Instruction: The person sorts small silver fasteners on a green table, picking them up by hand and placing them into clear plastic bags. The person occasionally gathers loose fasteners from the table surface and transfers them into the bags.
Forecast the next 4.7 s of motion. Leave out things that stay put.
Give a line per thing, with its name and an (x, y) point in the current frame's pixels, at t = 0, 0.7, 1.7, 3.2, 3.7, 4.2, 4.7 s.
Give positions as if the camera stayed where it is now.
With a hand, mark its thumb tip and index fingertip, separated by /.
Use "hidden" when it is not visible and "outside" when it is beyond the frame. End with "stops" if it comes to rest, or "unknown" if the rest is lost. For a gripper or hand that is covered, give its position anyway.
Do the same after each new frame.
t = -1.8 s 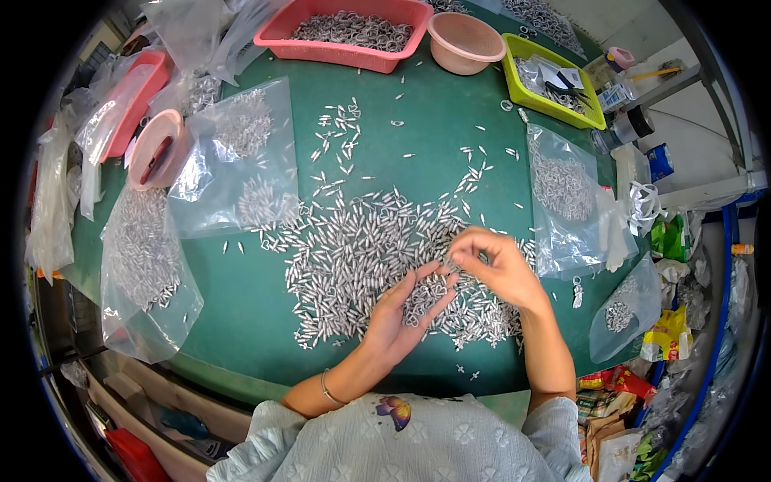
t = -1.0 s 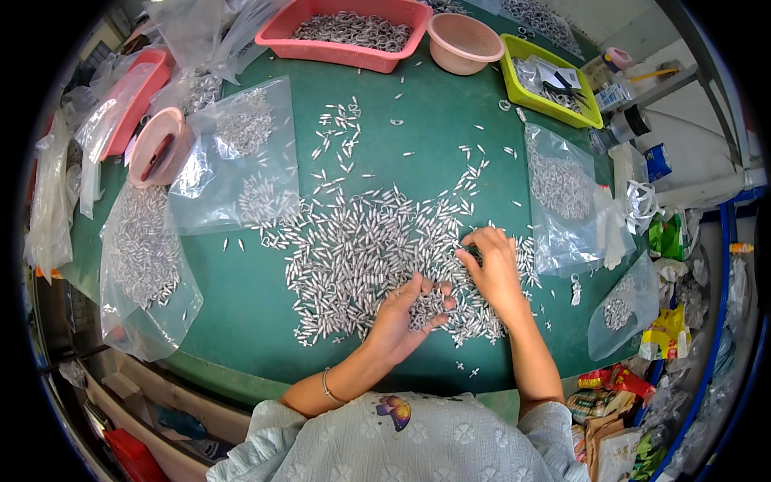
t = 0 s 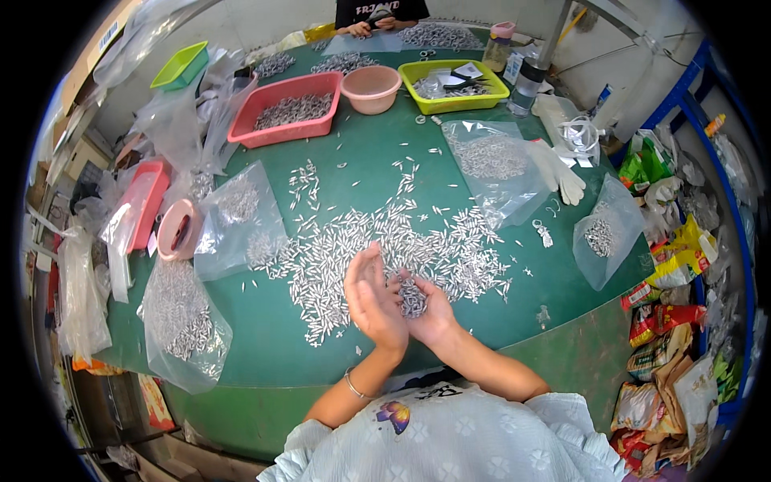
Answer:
handful of silver ring fasteners: (411, 298) (531, 214) hidden hidden hidden hidden hidden
handful of silver ring fasteners: hidden hidden hidden hidden (366, 342) (398, 370) (382, 371)
pile of loose silver fasteners: (373, 253) (373, 253) (366, 263) (358, 258) stops
left hand: (360, 284)/(356, 252) (312, 336)/(314, 327) (387, 301)/(386, 272) (381, 285)/(378, 278) (358, 338)/(373, 332) (396, 357)/(413, 354) (377, 355)/(391, 350)
right hand: (413, 277)/(400, 270) (534, 198)/(526, 191) (401, 294)/(394, 266) (401, 290)/(399, 281) (410, 289)/(412, 284) (409, 289)/(407, 281) (391, 334)/(385, 321)

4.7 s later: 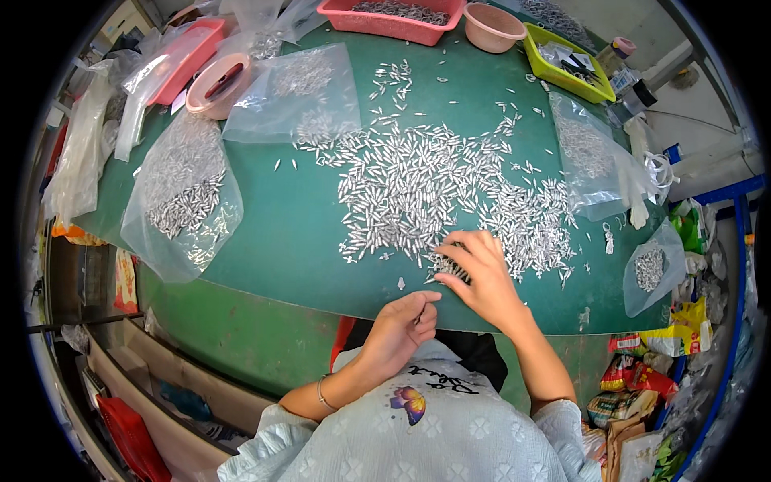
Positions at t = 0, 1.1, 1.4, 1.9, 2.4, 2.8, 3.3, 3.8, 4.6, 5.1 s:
handful of silver ring fasteners: (419, 317) hidden hidden (389, 292) (390, 298) (386, 295) (381, 286) (381, 290) (341, 208) (321, 167)
left hand: (420, 297)/(437, 295) (395, 285)/(411, 280) (385, 281)/(401, 275) (381, 268)/(402, 258) (390, 280)/(401, 264) (385, 278)/(397, 264) (373, 271)/(389, 257) (380, 275)/(391, 256) (371, 257)/(383, 240) (315, 136)/(332, 142)
right hand: (444, 276)/(445, 259) (405, 239)/(403, 226) (417, 237)/(415, 227) (403, 228)/(400, 211) (395, 228)/(397, 217) (389, 221)/(393, 213) (394, 214)/(392, 200) (397, 211)/(399, 204) (401, 207)/(399, 175) (370, 148)/(371, 139)

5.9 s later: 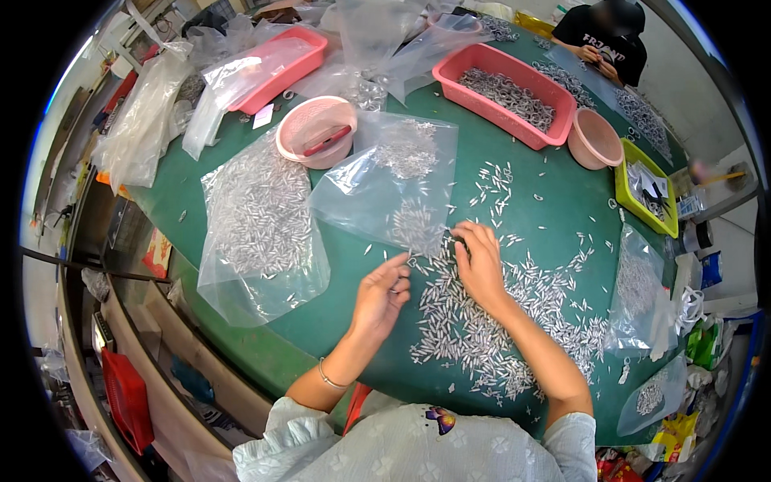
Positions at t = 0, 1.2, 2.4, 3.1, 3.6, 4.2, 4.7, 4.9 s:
handful of silver ring fasteners: hidden hidden hidden (437, 336) (431, 341) (425, 356) (429, 345) (430, 346)
left hand: (398, 268)/(404, 255) (369, 266)/(372, 253) (431, 299)/(436, 298) (440, 320)/(457, 313) (428, 327)/(450, 316) (421, 337)/(450, 329) (426, 326)/(454, 307) (427, 323)/(455, 308)
right hand: (452, 248)/(454, 235) (424, 258)/(411, 236) (464, 297)/(467, 287) (462, 320)/(464, 318) (466, 303)/(461, 286) (473, 276)/(473, 264) (470, 249)/(471, 243) (477, 247)/(478, 242)

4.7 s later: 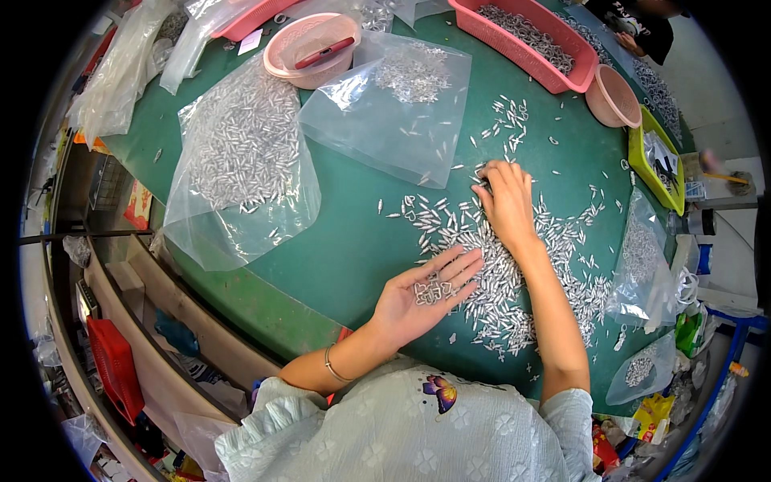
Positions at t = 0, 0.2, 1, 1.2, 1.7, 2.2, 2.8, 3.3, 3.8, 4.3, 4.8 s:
handful of silver ring fasteners: (432, 289) (434, 290) (426, 296) (422, 288) (402, 282) (404, 278) (414, 293) (424, 306) (463, 322) (495, 337) (499, 336)
left hand: (431, 266)/(462, 247) (433, 263)/(463, 248) (428, 261)/(447, 271) (423, 262)/(435, 275) (394, 249)/(414, 247) (399, 247)/(423, 251) (417, 269)/(433, 260) (435, 282)/(445, 270) (473, 296)/(485, 312) (512, 322)/(518, 312) (516, 322)/(524, 312)
right hand: (480, 185)/(482, 178) (488, 183)/(490, 178) (473, 247)/(472, 234) (424, 216)/(425, 196) (419, 242)/(425, 235) (418, 236)/(418, 219) (461, 270)/(462, 252) (497, 310)/(504, 285) (522, 331)/(528, 315) (559, 281)/(561, 280) (549, 275)/(554, 273)

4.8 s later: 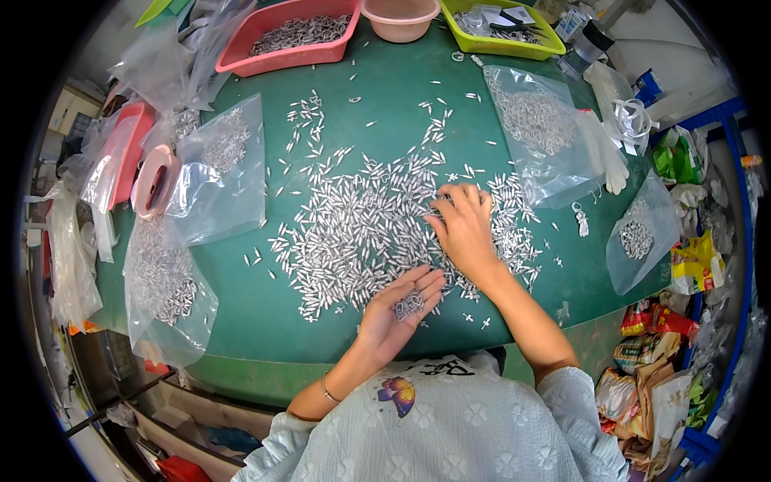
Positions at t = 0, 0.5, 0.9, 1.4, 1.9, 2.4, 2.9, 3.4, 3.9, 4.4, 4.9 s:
handful of silver ring fasteners: (408, 305) (405, 308) (400, 309) (407, 312) (393, 313) (396, 314) (400, 313) (398, 310) (401, 300) (407, 319) (412, 338)
left hand: (412, 283)/(427, 267) (404, 280)/(424, 272) (404, 283)/(419, 271) (413, 279)/(431, 276) (395, 278)/(409, 282) (402, 287)/(414, 271) (404, 288)/(416, 271) (402, 287)/(414, 271) (396, 266)/(416, 262) (378, 278)/(381, 312) (415, 323)/(434, 312)
right hand: (430, 216)/(435, 211) (445, 212)/(448, 202) (451, 216)/(452, 210) (470, 227)/(475, 207) (462, 263)/(460, 248) (453, 215)/(444, 205) (452, 217)/(444, 208) (444, 211)/(446, 203) (430, 259)/(429, 247) (457, 295)/(445, 274) (461, 283)/(462, 255)

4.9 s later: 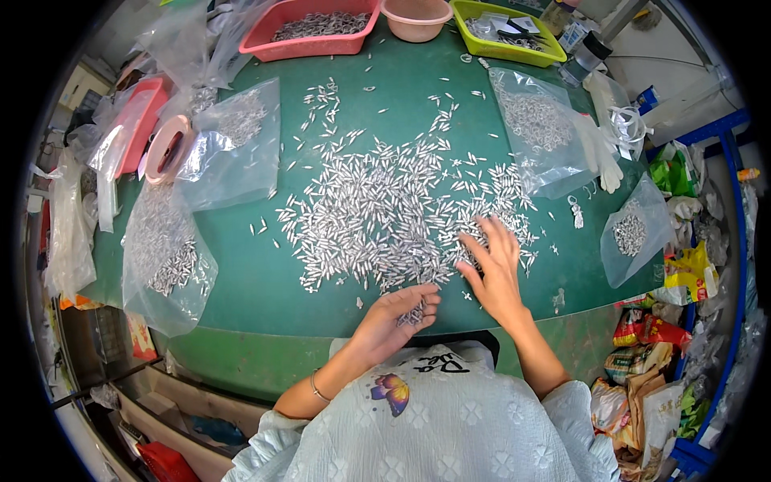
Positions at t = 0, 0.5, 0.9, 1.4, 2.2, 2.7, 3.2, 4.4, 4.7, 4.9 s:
left hand: (415, 297)/(434, 289) (413, 300)/(429, 293) (417, 292)/(434, 280) (429, 289)/(449, 278) (417, 287)/(434, 283) (417, 281)/(437, 276) (418, 289)/(434, 280) (420, 293)/(436, 286) (418, 287)/(437, 279) (415, 282)/(434, 291)
right hand: (461, 264)/(463, 237) (414, 270)/(424, 235) (475, 246)/(476, 228) (501, 241)/(508, 238) (447, 247)/(450, 243) (469, 261)/(468, 258) (462, 267)/(470, 259) (469, 256)/(473, 246) (457, 272)/(459, 265) (457, 269)/(455, 257)

